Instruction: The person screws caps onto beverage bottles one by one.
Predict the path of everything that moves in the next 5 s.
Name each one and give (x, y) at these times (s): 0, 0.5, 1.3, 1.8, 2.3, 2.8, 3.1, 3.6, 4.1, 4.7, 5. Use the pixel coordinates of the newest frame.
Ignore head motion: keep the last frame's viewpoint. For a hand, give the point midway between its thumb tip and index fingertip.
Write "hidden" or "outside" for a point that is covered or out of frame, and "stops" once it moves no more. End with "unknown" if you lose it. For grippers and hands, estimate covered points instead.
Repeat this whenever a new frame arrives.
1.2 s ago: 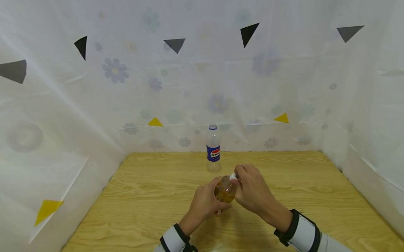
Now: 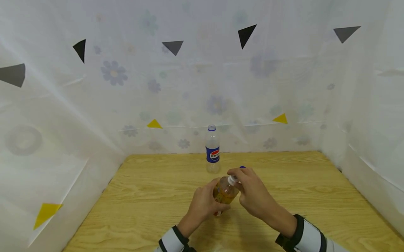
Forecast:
amber tea bottle: (224, 194) (223, 194) (224, 193) (224, 193) (224, 193) (224, 194) (224, 194) (223, 194) (223, 195) (223, 192) (208, 167)
white bottle cap: (232, 179) (232, 179) (234, 178) (231, 179) (232, 179) (232, 179) (232, 179) (232, 179) (232, 179) (232, 176) (210, 148)
left hand: (229, 194) (229, 193) (230, 193) (229, 193) (229, 194) (229, 194) (229, 194) (229, 194) (228, 194) (227, 192) (212, 166)

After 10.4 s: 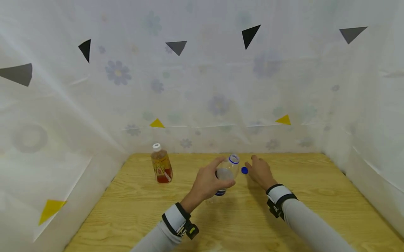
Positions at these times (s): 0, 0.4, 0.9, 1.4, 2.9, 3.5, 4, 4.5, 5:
blue bottle cap: (244, 170) (244, 170) (243, 169) (245, 164) (255, 174) (248, 150) (238, 151) stops
right hand: (251, 161) (246, 166) (246, 169) (248, 166) (255, 176) (247, 151) (236, 152) stops

